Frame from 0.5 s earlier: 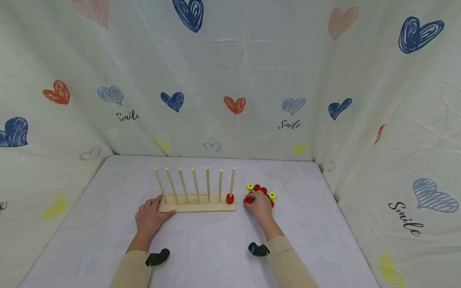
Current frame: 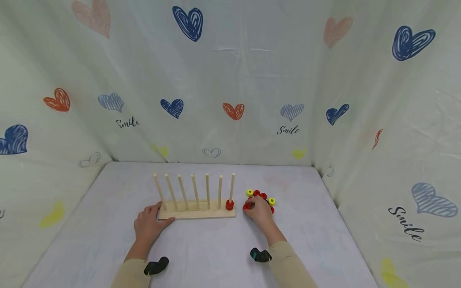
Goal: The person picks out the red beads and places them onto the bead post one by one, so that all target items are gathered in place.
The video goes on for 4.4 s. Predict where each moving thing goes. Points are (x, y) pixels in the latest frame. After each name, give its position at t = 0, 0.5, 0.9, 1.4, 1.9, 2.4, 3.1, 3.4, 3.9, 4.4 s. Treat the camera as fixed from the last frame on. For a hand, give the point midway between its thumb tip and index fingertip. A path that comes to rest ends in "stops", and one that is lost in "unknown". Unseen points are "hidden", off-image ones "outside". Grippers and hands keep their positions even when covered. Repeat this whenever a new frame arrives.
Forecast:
red bead: (247, 206) (249, 201) (249, 198) (248, 192) (247, 186) (246, 180) (242, 174) (241, 172) (238, 171) (235, 170)
right hand: (242, 210) (244, 204) (244, 200) (244, 194) (243, 188) (241, 182) (237, 175) (236, 172) (232, 172) (229, 171)

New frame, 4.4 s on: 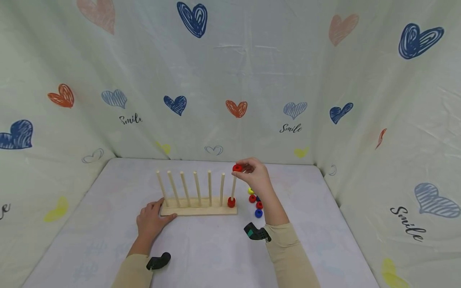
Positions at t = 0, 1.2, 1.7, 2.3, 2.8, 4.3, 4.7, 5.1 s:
red bead: (238, 168) (236, 171) (236, 173) (236, 174) (235, 176) (232, 198) stops
right hand: (232, 169) (231, 173) (231, 174) (231, 175) (231, 176) (242, 187) (248, 192) (252, 198)

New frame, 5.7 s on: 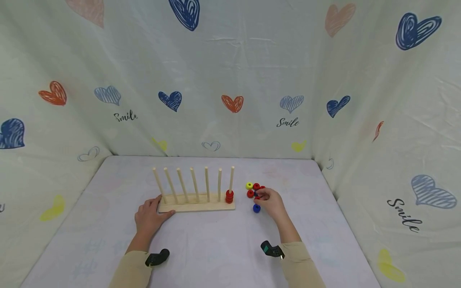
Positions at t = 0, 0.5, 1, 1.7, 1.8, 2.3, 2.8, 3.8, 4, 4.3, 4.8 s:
red bead: (257, 200) (257, 200) (257, 200) (258, 200) (259, 200) (258, 200) (259, 200) (260, 198) (260, 196) (260, 193) (257, 188)
right hand: (254, 199) (256, 201) (257, 202) (255, 203) (255, 203) (254, 202) (255, 202) (255, 200) (255, 197) (255, 195) (252, 188)

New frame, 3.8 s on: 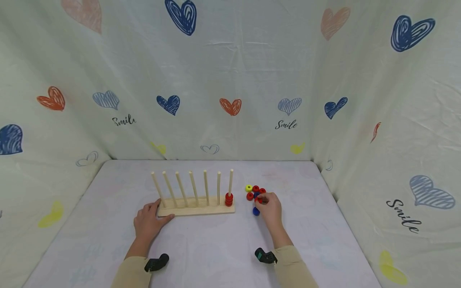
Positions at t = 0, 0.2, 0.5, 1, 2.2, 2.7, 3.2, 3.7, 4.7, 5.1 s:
red bead: (259, 200) (259, 198) (259, 196) (256, 190) (250, 177) (245, 173) (242, 170) (239, 168) (234, 167) (233, 168)
right hand: (255, 202) (254, 200) (254, 197) (251, 190) (245, 177) (241, 173) (237, 171) (234, 169) (230, 167) (229, 168)

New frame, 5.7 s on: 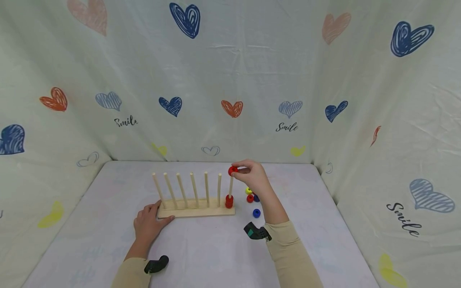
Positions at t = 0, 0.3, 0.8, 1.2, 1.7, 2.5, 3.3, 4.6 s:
red bead: (233, 170) (233, 172) (232, 173) (232, 174) (230, 194) stops
right hand: (230, 170) (229, 171) (229, 173) (228, 174) (229, 175) (238, 182) (244, 188) (248, 194)

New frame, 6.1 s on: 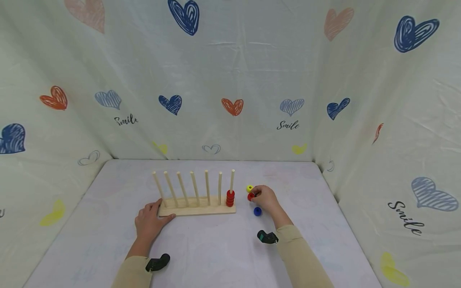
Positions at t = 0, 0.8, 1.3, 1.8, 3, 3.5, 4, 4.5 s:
red bead: (251, 197) (251, 197) (251, 196) (251, 196) (252, 193) (251, 189) (250, 186) (248, 182)
right hand: (250, 199) (248, 199) (248, 198) (248, 198) (248, 195) (248, 191) (246, 187) (245, 183)

